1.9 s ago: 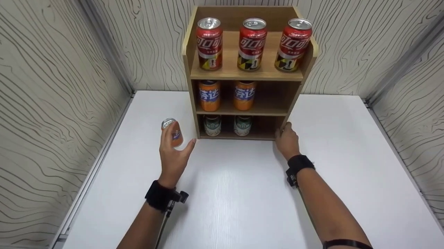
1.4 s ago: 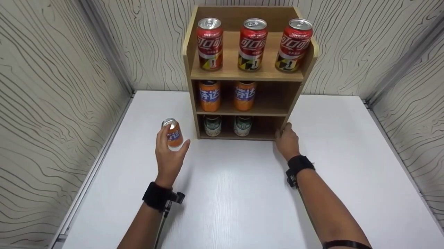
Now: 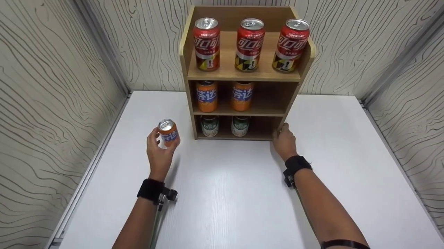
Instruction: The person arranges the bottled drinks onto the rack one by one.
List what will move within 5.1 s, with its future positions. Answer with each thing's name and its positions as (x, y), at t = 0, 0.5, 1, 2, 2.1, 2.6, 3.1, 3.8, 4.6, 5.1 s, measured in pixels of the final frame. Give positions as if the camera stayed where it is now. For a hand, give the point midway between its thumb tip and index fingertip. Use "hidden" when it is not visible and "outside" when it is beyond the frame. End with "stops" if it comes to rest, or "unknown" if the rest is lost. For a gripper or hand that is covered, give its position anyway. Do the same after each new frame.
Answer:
left hand: (175, 140) (172, 139) (173, 137) (173, 136) (174, 136) (175, 137) (173, 139) (170, 137) (171, 131) (173, 127)

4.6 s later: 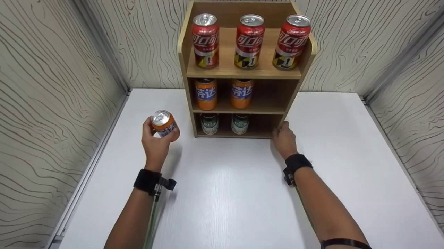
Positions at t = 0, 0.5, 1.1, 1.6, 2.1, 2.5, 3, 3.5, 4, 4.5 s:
orange Fanta can: (165, 126) (166, 123) (167, 121) (169, 119) (176, 117) (181, 115) (192, 112) (200, 111) (212, 109) (227, 106)
left hand: (171, 129) (172, 125) (173, 123) (175, 121) (182, 118) (188, 117) (198, 114) (207, 112) (219, 110) (234, 107)

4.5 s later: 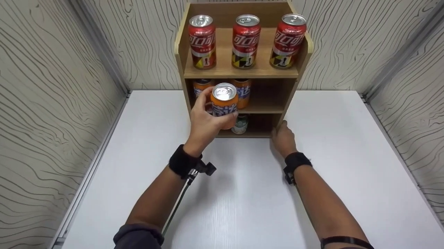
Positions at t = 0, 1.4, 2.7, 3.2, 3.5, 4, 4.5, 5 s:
orange Fanta can: (225, 106) (261, 106) (273, 99) (274, 97) (275, 96) (275, 94) stops
left hand: (232, 107) (268, 107) (280, 100) (281, 97) (281, 96) (284, 93) (284, 92) (282, 89)

